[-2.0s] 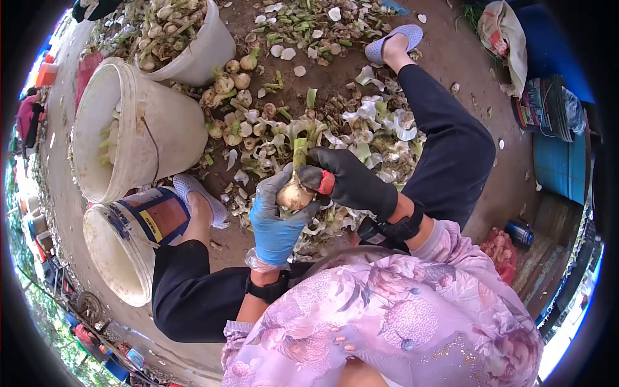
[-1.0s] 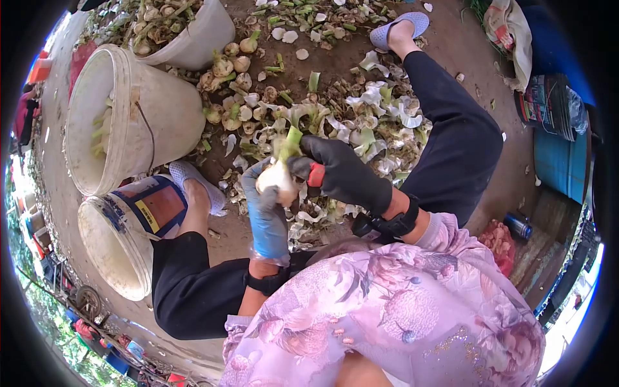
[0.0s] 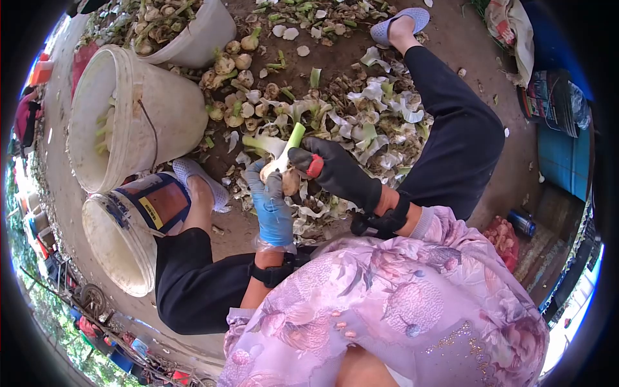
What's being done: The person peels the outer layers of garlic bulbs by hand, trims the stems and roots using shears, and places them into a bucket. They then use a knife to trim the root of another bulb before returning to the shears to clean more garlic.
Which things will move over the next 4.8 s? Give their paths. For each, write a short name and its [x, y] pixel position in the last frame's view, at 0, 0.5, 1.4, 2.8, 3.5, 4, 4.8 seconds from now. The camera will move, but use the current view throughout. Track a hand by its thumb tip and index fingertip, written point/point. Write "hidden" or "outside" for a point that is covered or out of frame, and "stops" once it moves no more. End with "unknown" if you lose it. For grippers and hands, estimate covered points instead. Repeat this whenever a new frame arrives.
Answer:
garlic bulb with green stem: [281, 172] [276, 183] [306, 217] [290, 190] [277, 201] [87, 149] hidden
left hand: [267, 171]/[266, 160] [253, 168]/[293, 172] [291, 218]/[294, 196] [273, 200]/[265, 185] [253, 202]/[256, 205] [118, 176]/[130, 157] [237, 169]/[232, 171]
right hand: [293, 159]/[292, 163] [301, 166]/[290, 158] [329, 221]/[338, 196] [319, 205]/[322, 189] [308, 197]/[311, 183] [322, 178]/[304, 158] [309, 159]/[305, 172]

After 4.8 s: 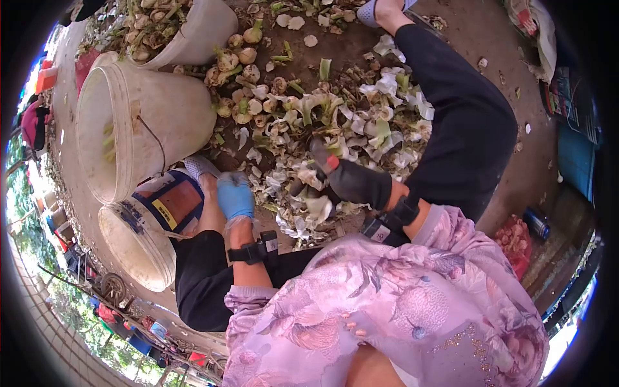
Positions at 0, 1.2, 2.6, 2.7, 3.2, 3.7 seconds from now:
garlic bulb with green stem: hidden [290, 214] [263, 254] [261, 254] [276, 255] [172, 233]
left hand: [245, 171]/[240, 173] [305, 218]/[274, 197] [235, 258]/[248, 234] [227, 264]/[243, 235] [251, 253]/[260, 236] [178, 236]/[175, 220]
right hand: [314, 168]/[311, 180] [292, 202]/[291, 185] [337, 165]/[338, 157] [328, 174]/[330, 163] [311, 205]/[313, 195] [278, 275]/[272, 269]

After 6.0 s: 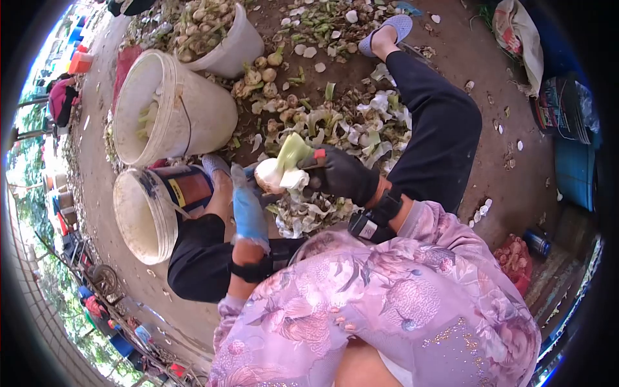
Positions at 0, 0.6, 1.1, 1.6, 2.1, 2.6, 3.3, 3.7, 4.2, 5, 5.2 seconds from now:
garlic bulb with green stem: [274, 173] [272, 175] [270, 177] [264, 184] [243, 173] [248, 173] hidden hidden hidden hidden hidden
garlic bulb with green stem: hidden hidden hidden hidden hidden hidden hidden [257, 79] [293, 171] [296, 179] [294, 184]
left hand: [260, 176]/[268, 169] [360, 50]/[365, 42] [264, 182]/[267, 169] [254, 177]/[259, 167] [212, 158]/[237, 153] [221, 164]/[237, 157] [249, 86]/[243, 88] [246, 72]/[254, 73] [316, 173]/[286, 151] [264, 161]/[288, 164] [294, 175]/[288, 161]
right hand: [300, 177]/[291, 173] [353, 169]/[342, 162] [304, 197]/[292, 182] [281, 198]/[288, 188] [316, 181]/[321, 176] [268, 210]/[266, 200] [304, 163]/[301, 150] [308, 130]/[309, 127] [294, 161]/[303, 152] [325, 185]/[317, 178] [325, 186]/[315, 180]

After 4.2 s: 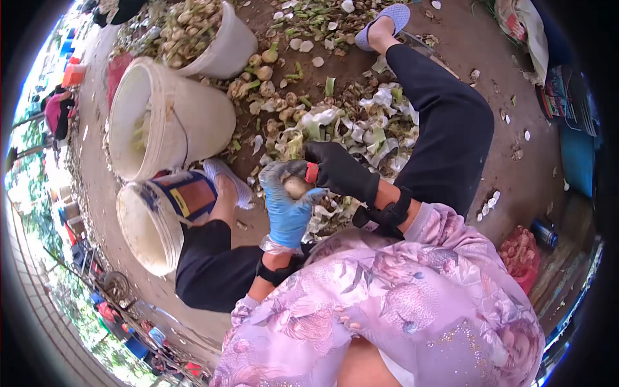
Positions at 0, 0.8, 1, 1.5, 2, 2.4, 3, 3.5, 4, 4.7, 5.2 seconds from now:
garlic bulb with green stem: [295, 184] [299, 193] [297, 198] [283, 199] [278, 197] [274, 201] [268, 204] [263, 207] [133, 248] hidden hidden
garlic bulb with green stem: hidden hidden hidden hidden hidden hidden hidden hidden hidden [241, 85] [288, 143]
left hand: [319, 185]/[287, 163] [264, 174]/[289, 176] [296, 189]/[289, 174] [273, 190]/[270, 183] [260, 192]/[262, 185] [273, 196]/[274, 186] [242, 196]/[254, 187] [236, 200]/[247, 192] [151, 227]/[132, 220] [243, 92]/[238, 77] [291, 151]/[276, 135]
right hand: [296, 174]/[304, 162] [329, 199]/[321, 192] [330, 198]/[319, 193] [309, 183]/[310, 171] [319, 170]/[317, 160] [297, 205]/[305, 193] [302, 192]/[307, 188] [286, 197]/[277, 186] [294, 176]/[296, 170] [301, 151]/[303, 149] [297, 139]/[304, 133]

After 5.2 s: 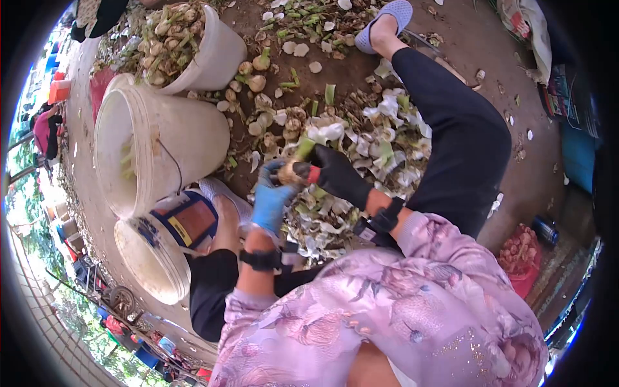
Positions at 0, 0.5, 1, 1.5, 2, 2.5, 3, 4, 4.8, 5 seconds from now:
garlic bulb with green stem: [292, 170] [294, 245] [292, 252] [298, 241] [285, 249] [195, 245] hidden hidden hidden hidden
garlic bulb with green stem: hidden hidden hidden hidden hidden hidden hidden [314, 218] [305, 217] [292, 238]
left hand: [297, 181]/[278, 161] [320, 250]/[284, 230] [259, 253]/[302, 236] [294, 231]/[288, 215] [243, 243]/[266, 228] [182, 255]/[184, 238] [239, 109]/[236, 105] [321, 214]/[310, 199] [265, 222]/[278, 210] [284, 227]/[287, 217]
right hand: [302, 168]/[308, 158] [311, 236]/[307, 231] [317, 246]/[304, 234] [328, 241]/[318, 238] [337, 221]/[321, 200] [337, 250]/[335, 245] [325, 204]/[333, 201] [316, 210]/[320, 201] [331, 217]/[324, 215] [324, 240]/[315, 235]

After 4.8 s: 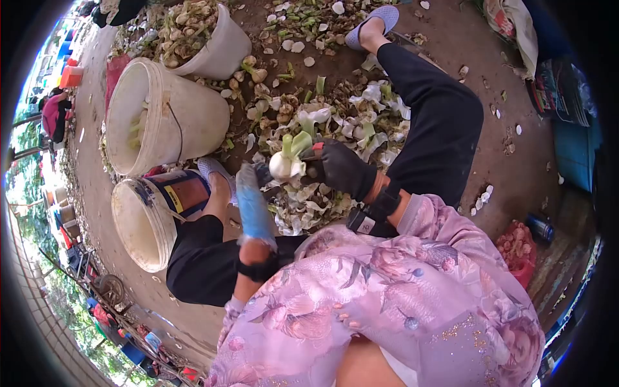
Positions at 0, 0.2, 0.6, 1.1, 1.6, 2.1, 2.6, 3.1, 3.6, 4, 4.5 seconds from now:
garlic bulb with green stem: [283, 164] [270, 182] [262, 184] [248, 187] [260, 187] [195, 160] hidden hidden hidden hidden hidden
garlic bulb with green stem: hidden hidden hidden hidden hidden hidden hidden [290, 116] [286, 150] [287, 135] [267, 142]
left hand: [248, 167]/[261, 163] [263, 168]/[268, 164] [240, 171]/[253, 163] [229, 175]/[242, 174] [240, 171]/[247, 173] [189, 150]/[187, 143] [300, 101]/[289, 88] [297, 123]/[289, 107] [300, 154]/[285, 137] [295, 138]/[283, 128] [247, 139]/[274, 135]
right hand: [305, 162]/[299, 160] [300, 186]/[291, 181] [302, 178]/[306, 163] [308, 183]/[316, 181] [273, 187]/[278, 193] [299, 176]/[298, 172] [298, 162]/[300, 163] [298, 120]/[305, 121] [292, 129]/[295, 135] [296, 117]/[298, 122] [280, 131]/[276, 134]

